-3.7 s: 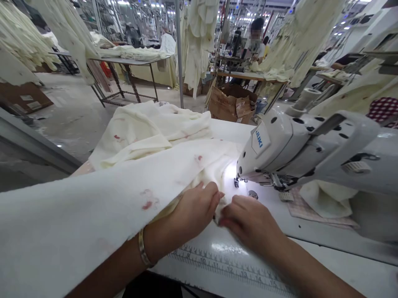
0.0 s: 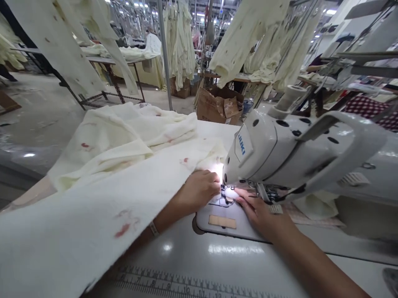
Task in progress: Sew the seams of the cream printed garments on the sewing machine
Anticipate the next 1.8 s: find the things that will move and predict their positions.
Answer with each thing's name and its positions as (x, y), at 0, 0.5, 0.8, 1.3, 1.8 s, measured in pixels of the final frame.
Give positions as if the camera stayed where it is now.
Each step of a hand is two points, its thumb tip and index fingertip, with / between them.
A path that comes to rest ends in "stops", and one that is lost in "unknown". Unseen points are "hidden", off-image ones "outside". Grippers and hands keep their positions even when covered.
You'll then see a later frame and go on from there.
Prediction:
cream printed garment: (127, 195) (121, 215) (129, 203) (132, 200) (125, 211)
left hand: (218, 185)/(214, 192) (220, 239)/(214, 227) (206, 199)/(209, 204) (217, 218)/(221, 210) (219, 248)/(225, 217)
right hand: (242, 197)/(237, 194) (251, 209)/(246, 203) (234, 211)/(232, 202) (241, 206)/(238, 207) (239, 209)/(234, 209)

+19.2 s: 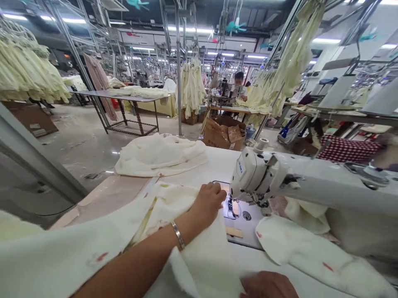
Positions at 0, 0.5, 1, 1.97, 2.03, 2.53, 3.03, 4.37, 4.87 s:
cream printed garment: (159, 223) (170, 226) (173, 215) (170, 199) (171, 195) (168, 195) (152, 241) (160, 243) (161, 238)
left hand: (220, 203)/(222, 202) (242, 247)/(235, 215) (236, 230)/(232, 218) (228, 224)/(228, 207) (228, 217)/(227, 204) (229, 216)/(225, 199) (217, 234)/(218, 232) (216, 204)/(218, 210) (234, 255)/(233, 235)

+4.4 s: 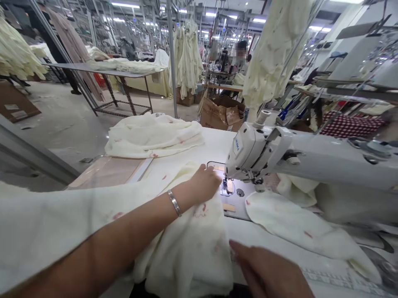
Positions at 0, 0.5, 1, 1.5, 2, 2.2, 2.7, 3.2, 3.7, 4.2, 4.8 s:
cream printed garment: (155, 219) (156, 215) (161, 209) (160, 212) (161, 216) (163, 215) (162, 203) (165, 203) (169, 206) (169, 204) (169, 201)
left hand: (211, 183)/(213, 189) (227, 227)/(227, 210) (218, 199)/(224, 196) (227, 213)/(228, 206) (218, 184)/(220, 183) (224, 201)/(225, 197) (226, 209)/(229, 192) (232, 221)/(222, 208) (223, 210)/(225, 208) (219, 191)/(223, 188) (224, 198)/(226, 197)
right hand: (243, 257)/(230, 241) (237, 201)/(228, 200) (236, 213)/(227, 214) (237, 226)/(229, 226) (236, 228)/(229, 229) (240, 219)/(231, 217) (244, 187)/(243, 192) (241, 188)/(240, 189) (231, 223)/(225, 219) (235, 201)/(230, 198) (234, 201)/(232, 203)

